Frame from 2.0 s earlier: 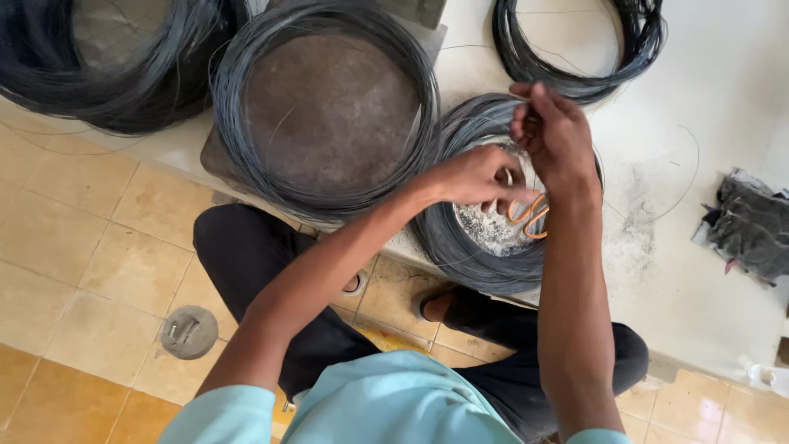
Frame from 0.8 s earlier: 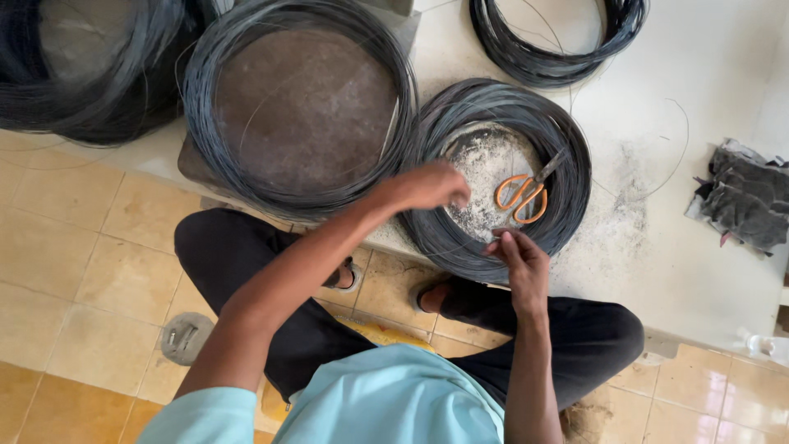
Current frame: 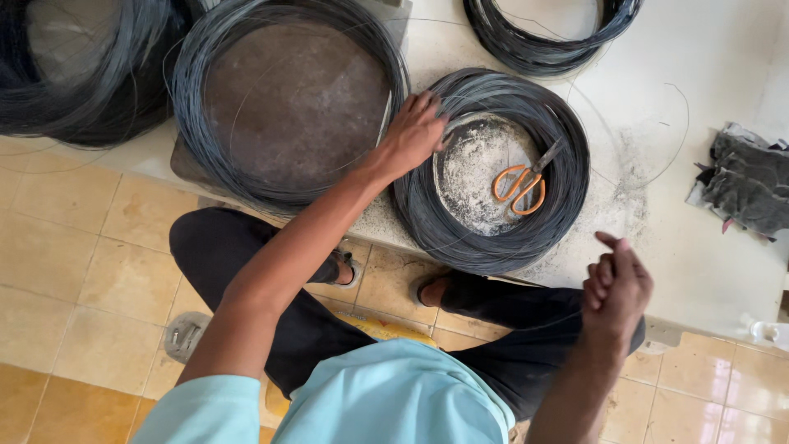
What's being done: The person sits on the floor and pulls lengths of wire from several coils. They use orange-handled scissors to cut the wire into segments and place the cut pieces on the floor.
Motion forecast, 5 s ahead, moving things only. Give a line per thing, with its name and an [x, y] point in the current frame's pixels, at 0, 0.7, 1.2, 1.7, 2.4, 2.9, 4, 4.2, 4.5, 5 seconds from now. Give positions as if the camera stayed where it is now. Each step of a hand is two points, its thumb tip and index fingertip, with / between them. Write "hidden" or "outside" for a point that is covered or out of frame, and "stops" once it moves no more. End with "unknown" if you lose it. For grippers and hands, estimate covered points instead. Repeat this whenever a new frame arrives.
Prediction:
left hand: [439, 146]/[444, 109] [486, 333]/[482, 318] [455, 317]/[469, 317] [495, 162]/[495, 176] [498, 167]/[484, 193] [492, 336]/[479, 353] [155, 114]/[148, 105] [151, 95]/[132, 40] [144, 85]/[143, 54] [88, 52]/[82, 42]
right hand: [620, 242]/[598, 236] [659, 192]/[640, 185] [678, 166]/[658, 162] [406, 288]/[396, 272] [415, 323]/[408, 297] [683, 308]/[572, 202] [460, 190]/[462, 175] [428, 201]/[436, 176] [440, 152]/[440, 149] [447, 157]/[449, 148]

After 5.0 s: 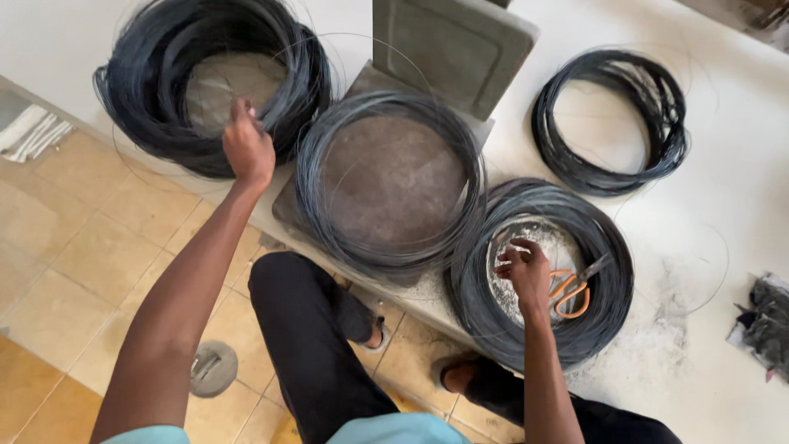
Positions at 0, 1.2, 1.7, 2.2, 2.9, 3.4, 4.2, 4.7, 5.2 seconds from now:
medium blue-grey wire coil: [390, 183] [390, 183] [390, 183] [390, 183] [390, 183] [390, 183] [392, 171] [390, 165] [384, 167]
left hand: [252, 114]/[252, 107] [277, 100]/[281, 86] [337, 89]/[367, 72] [394, 101]/[392, 85] [369, 124]/[368, 123] [453, 257]/[424, 232] [424, 264]/[417, 254] [428, 249]/[423, 237] [411, 262]/[409, 255]
right hand: [511, 250]/[513, 242] [472, 90]/[471, 92] [532, 221]/[529, 225] [489, 248]/[483, 240] [478, 255]/[474, 254] [458, 264]/[460, 259] [450, 248]/[447, 247] [426, 339]/[431, 320] [496, 341]/[492, 329]

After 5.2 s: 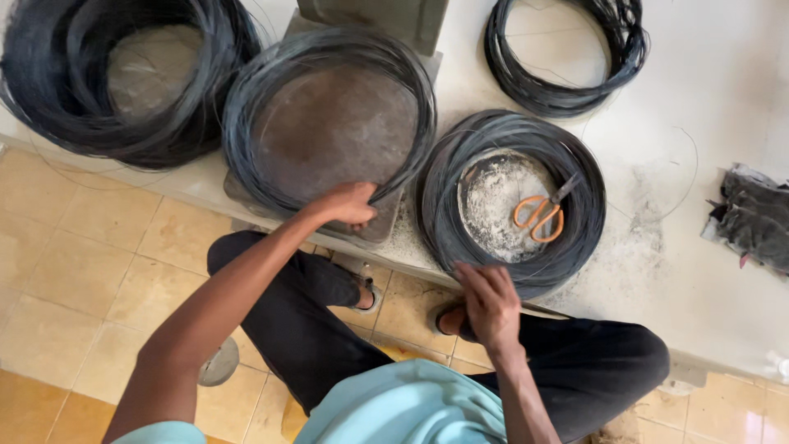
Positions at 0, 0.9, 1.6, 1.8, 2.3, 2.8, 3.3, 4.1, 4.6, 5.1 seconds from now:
orange-handled scissors: [549, 208] [549, 208] [549, 208] [545, 204] [556, 208] [543, 227] [575, 191] [572, 199] stops
left hand: [374, 217]/[373, 210] [380, 212]/[368, 210] [384, 215]/[374, 210] [390, 214]/[378, 207] [389, 217]/[378, 209] [392, 218]/[382, 210] [389, 217]/[378, 210] [382, 218]/[378, 213] [384, 220]/[383, 212] [388, 216]/[382, 218]
right hand: [465, 277]/[459, 266] [503, 286]/[498, 287] [538, 250]/[539, 245] [527, 212]/[534, 224] [531, 219]/[541, 223] [528, 236]/[544, 240] [561, 217]/[581, 204] [484, 276]/[488, 279] [515, 302]/[516, 299] [511, 304]/[509, 302]

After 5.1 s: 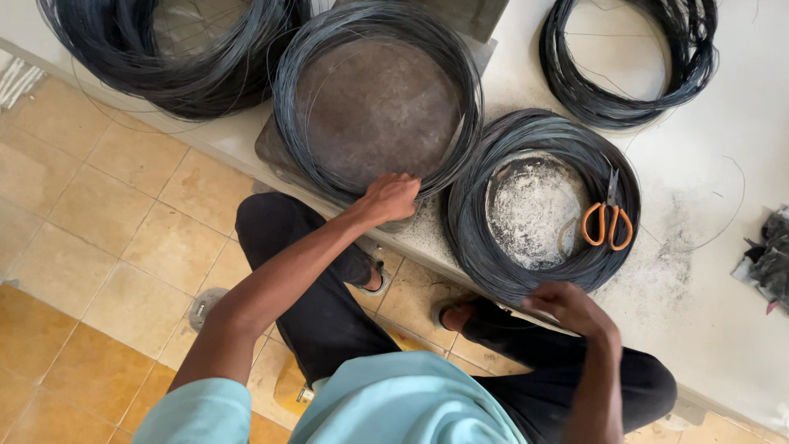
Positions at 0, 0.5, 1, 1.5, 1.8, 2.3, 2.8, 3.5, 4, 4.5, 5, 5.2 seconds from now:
orange-handled scissors: [609, 211] [609, 211] [609, 211] [609, 211] [614, 207] [606, 205] [646, 201] [621, 275] [485, 323] [475, 289] [469, 291] [468, 292]
left hand: [415, 198]/[408, 199] [416, 202]/[412, 193] [420, 205]/[431, 165] [455, 287]/[471, 288] [445, 290]/[471, 287] [460, 272]/[470, 267] [457, 261]/[458, 259] [460, 262]/[456, 263] [467, 249]/[462, 249] [458, 260]/[458, 260] [447, 272]/[459, 260] [450, 275]/[463, 259]
right hand: [527, 307]/[525, 305] [467, 282]/[466, 281] [507, 265]/[506, 261] [504, 295]/[501, 292] [600, 224]/[605, 224] [587, 223]/[624, 223] [629, 215]/[630, 229] [613, 281]/[603, 255] [487, 325]/[468, 316] [465, 275]/[451, 300] [456, 279]/[447, 306] [453, 280]/[445, 307]

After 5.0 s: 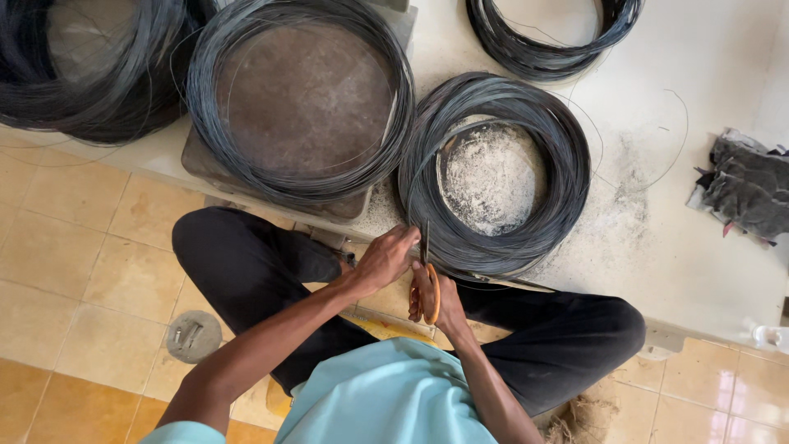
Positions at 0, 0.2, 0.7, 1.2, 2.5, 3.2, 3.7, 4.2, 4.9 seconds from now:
orange-handled scissors: [427, 274] [427, 274] [434, 274] [482, 195] stops
left hand: [407, 257]/[416, 244] [411, 260]/[420, 242] [413, 254]/[424, 238] [411, 242]/[419, 232] [375, 213]/[368, 168] [366, 194]/[355, 163] [413, 251]/[408, 241] [423, 223]/[411, 239] [431, 229]/[428, 248]
right hand: [412, 264]/[409, 292] [410, 265]/[407, 294] [422, 254]/[425, 274] [473, 213]/[486, 202] [389, 166]/[378, 171] [415, 244]/[425, 242] [424, 294]/[431, 283] [446, 272]/[449, 274] [567, 271]/[562, 276]

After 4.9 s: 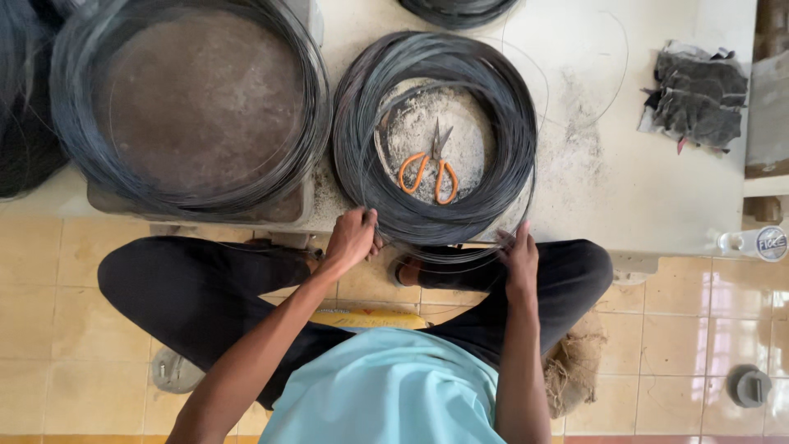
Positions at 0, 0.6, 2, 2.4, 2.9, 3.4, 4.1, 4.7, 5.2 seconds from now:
thin wire loop: [446, 154] [490, 137] [623, 162] stops
left hand: [377, 214]/[379, 233] [380, 226]/[384, 231] [465, 212]/[461, 198] [426, 194]/[429, 179] [419, 184]/[416, 181] [426, 231]/[433, 229] [410, 239]/[415, 238] [415, 206]/[410, 204] [422, 217]/[425, 210]
right hand: [525, 224]/[523, 229] [578, 227]/[570, 222] [541, 186]/[550, 179] [487, 186]/[496, 180] [532, 173]/[527, 170] [525, 168]/[526, 163] [549, 179]/[543, 169] [454, 223]/[462, 216] [490, 203]/[508, 203]

